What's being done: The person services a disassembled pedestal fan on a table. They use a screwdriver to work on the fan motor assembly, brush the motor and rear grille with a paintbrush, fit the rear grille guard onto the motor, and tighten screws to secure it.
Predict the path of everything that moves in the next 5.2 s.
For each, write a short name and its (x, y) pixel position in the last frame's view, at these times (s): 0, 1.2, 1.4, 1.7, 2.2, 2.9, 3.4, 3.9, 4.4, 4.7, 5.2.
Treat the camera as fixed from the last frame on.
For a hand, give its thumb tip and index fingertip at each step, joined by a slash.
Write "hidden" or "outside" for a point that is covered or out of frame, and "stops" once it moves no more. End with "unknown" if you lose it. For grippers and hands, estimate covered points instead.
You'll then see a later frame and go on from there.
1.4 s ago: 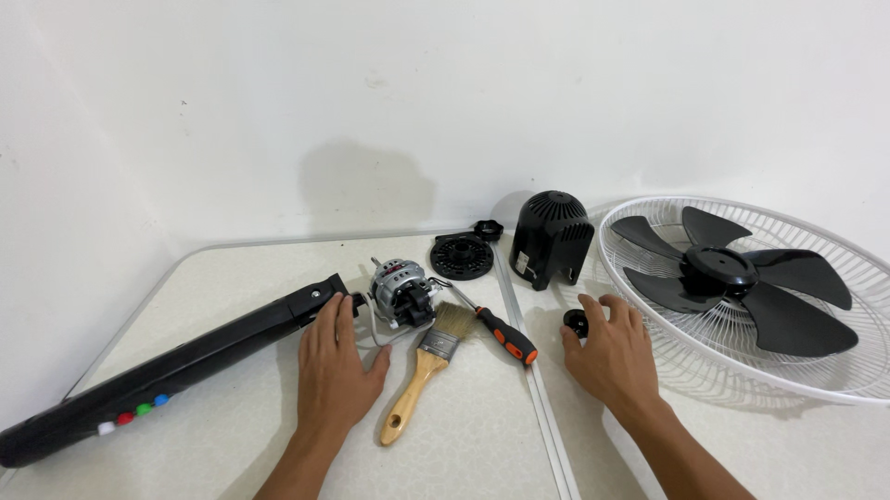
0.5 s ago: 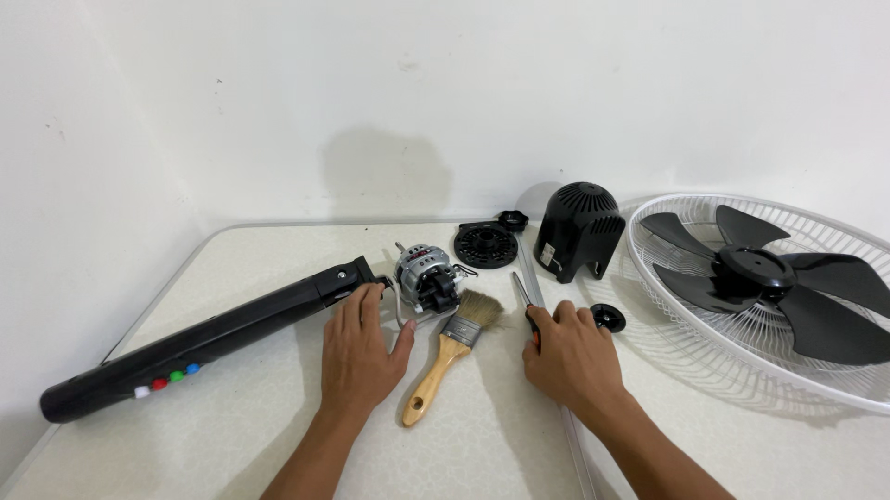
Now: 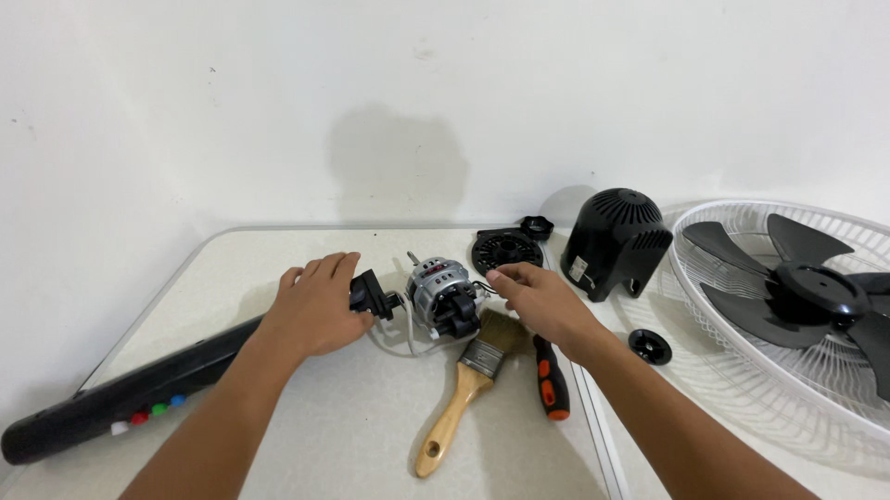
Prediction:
black fan stand column: (195, 367) (200, 365) (199, 367) (200, 366) (222, 362) (220, 370) (234, 388) (223, 393) (199, 344) (204, 316) (216, 339)
silver fan motor: (444, 296) (446, 299) (447, 299) (447, 298) (448, 292) (447, 284) (440, 277) (441, 282) (455, 276) (454, 255) (455, 275)
left hand: (369, 321)/(351, 252) (353, 325)/(354, 281) (328, 332)/(354, 273) (337, 329)/(334, 301) (301, 347)/(308, 318) (303, 351)/(303, 327) (301, 304)/(296, 330) (302, 337)/(289, 336) (307, 316)/(304, 283) (311, 284)/(296, 250) (349, 331)/(320, 277)
right hand: (493, 274)/(500, 273) (441, 287)/(483, 279) (443, 288)/(479, 293) (444, 289)/(478, 293) (457, 275)/(481, 282) (443, 271)/(461, 291) (440, 247)/(464, 275) (443, 253)/(466, 279) (461, 282)/(470, 273) (463, 291)/(476, 225) (462, 317)/(475, 243)

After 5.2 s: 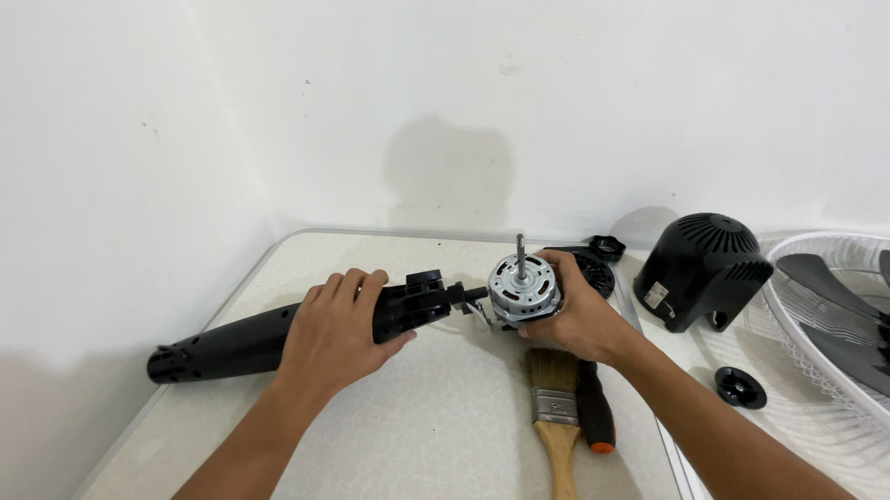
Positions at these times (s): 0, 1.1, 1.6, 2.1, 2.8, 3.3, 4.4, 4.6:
black fan stand column: (285, 335) (305, 331) (301, 330) (302, 333) (309, 335) (317, 333) stops
round black vented motor plate: (587, 272) (581, 266) (581, 267) (570, 269) (567, 231) (514, 166) (499, 245) (498, 242)
left hand: (406, 338)/(381, 282) (469, 311)/(439, 297) (463, 305)/(432, 295) (466, 307)/(437, 299) (475, 314)/(446, 298) (469, 309)/(449, 261) (481, 307)/(463, 266) (499, 327)/(462, 243)
right hand: (520, 334)/(536, 259) (583, 302)/(576, 266) (573, 307)/(573, 276) (556, 291)/(570, 264) (564, 254)/(566, 237) (516, 211)/(508, 190) (499, 271)/(511, 249) (506, 267)/(506, 257)

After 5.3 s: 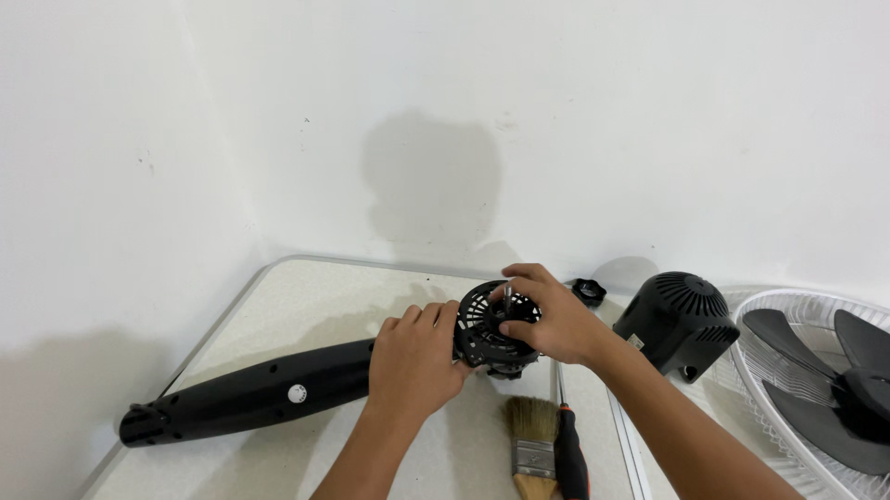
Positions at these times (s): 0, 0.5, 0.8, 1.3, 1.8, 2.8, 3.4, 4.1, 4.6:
black fan stand column: (303, 383) (301, 396) (294, 396) (291, 396) (292, 412) (305, 357) (306, 352) stops
silver fan motor: (501, 347) (507, 356) (497, 337) (501, 329) (520, 347) (513, 328) stops
round black vented motor plate: (496, 322) (509, 355) (505, 360) (505, 359) (509, 341) (509, 315) (509, 325) stops
left hand: (473, 368)/(453, 309) (438, 377)/(453, 327) (457, 402)/(454, 330) (489, 399)/(461, 310) (505, 367)/(490, 368) (489, 372)/(474, 275) (498, 384)/(471, 297) (468, 378)/(472, 294) (492, 395)/(475, 284)
right hand: (501, 331)/(494, 292) (528, 355)/(527, 320) (525, 351)/(522, 324) (521, 358)/(519, 331) (526, 316)/(525, 317) (538, 312)/(531, 310) (537, 326)/(539, 292) (542, 351)/(541, 300) (533, 326)/(536, 294)

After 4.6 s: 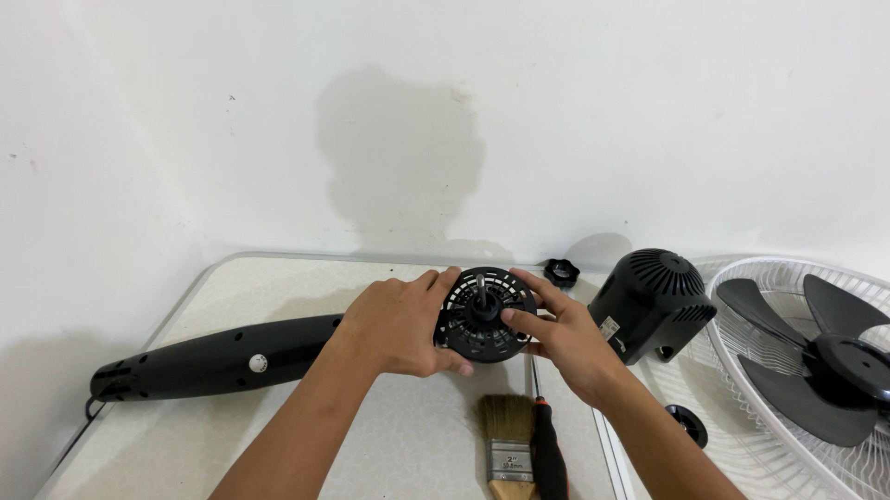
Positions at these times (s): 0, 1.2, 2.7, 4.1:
round black vented motor plate: (485, 314) (492, 319) (489, 313) (480, 286)
left hand: (467, 385)/(445, 270) (487, 386)/(450, 274) (481, 370)/(463, 266) (480, 302)/(451, 268)
right hand: (506, 312)/(509, 276) (514, 315)/(516, 278) (511, 309)/(515, 274) (492, 280)/(497, 258)

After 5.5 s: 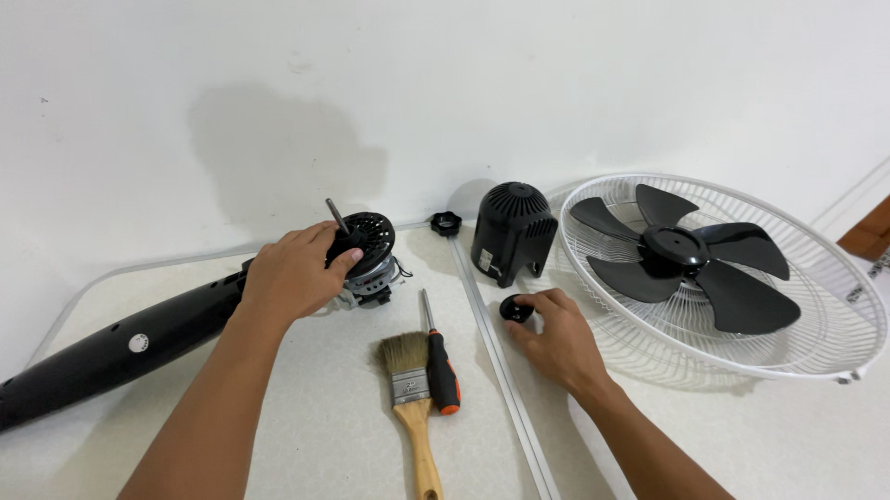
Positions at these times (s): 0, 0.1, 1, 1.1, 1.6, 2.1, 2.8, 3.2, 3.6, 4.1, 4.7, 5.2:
black fan stand column: (150, 333) (150, 334) (150, 337) (148, 336) (152, 338) (158, 339) (168, 343) (176, 346) (181, 345) stops
silver fan motor: (369, 275) (370, 277) (374, 276) (375, 276) (378, 276) (382, 277) (391, 278) (394, 281) stops
round black vented motor plate: (362, 242) (362, 242) (366, 242) (366, 240) (369, 241) (373, 244) (379, 246) (384, 249) stops
small round black blade cap: (516, 308) (506, 304) (498, 287) (504, 286) (512, 293) (521, 301) stops
small metal screw: hidden hidden (463, 309) (463, 309) (463, 309) (463, 320) (459, 298) (392, 249) (389, 256) (385, 257) (388, 257) hidden
left hand: (354, 251)/(332, 230) (354, 251)/(331, 229) (361, 248)/(339, 228) (361, 247)/(338, 228) (363, 248)/(339, 227) (369, 252)/(344, 232) (374, 259)/(348, 234) (399, 284)/(358, 241) (409, 284)/(365, 242) (407, 293)/(364, 244) (407, 290)/(361, 236) (381, 289)/(359, 230)
right hand: (510, 327)/(518, 303) (502, 324)/(508, 298) (507, 312)/(499, 273) (517, 312)/(506, 274) (478, 318)/(469, 300) (474, 326)/(466, 323) (460, 303)/(461, 294) (397, 254)/(396, 248) (401, 257)/(394, 254) (397, 259)/(392, 255) (414, 266)/(396, 258) (406, 280)/(387, 254)

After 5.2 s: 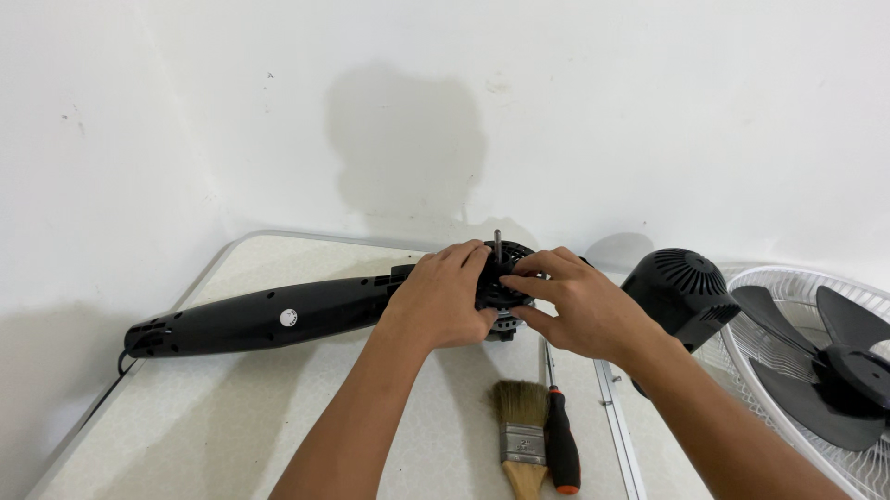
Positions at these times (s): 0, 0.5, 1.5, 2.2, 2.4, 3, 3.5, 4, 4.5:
black fan stand column: (296, 314) (293, 311) (293, 310) (291, 306) (288, 302) (287, 297) (289, 297) (290, 301) (295, 306)
silver fan motor: (505, 314) (500, 307) (500, 311) (499, 304) (496, 301) (490, 298) (493, 298) (495, 302) (496, 307)
black and orange screwdriver: (556, 415) (556, 415) (556, 415) (556, 415) (551, 422) (551, 404) (577, 344) (629, 255) (525, 203)
wooden-handled paintbrush: (524, 453) (524, 453) (524, 453) (524, 453) (524, 453) (524, 451) (541, 430) (552, 428) (552, 428)
left hand: (486, 318)/(478, 252) (477, 302)/(474, 249) (506, 312)/(477, 253) (500, 301)/(475, 246) (498, 295)/(473, 238) (491, 292)/(467, 238) (494, 291)/(469, 238) (494, 295)/(468, 241) (502, 307)/(474, 248)
right hand: (515, 317)/(502, 284) (519, 297)/(499, 273) (527, 312)/(502, 290) (582, 378)/(534, 367) (585, 417)/(537, 404) (559, 399)/(539, 369) (566, 353)/(566, 328) (612, 259)/(631, 223) (520, 211)/(547, 156)

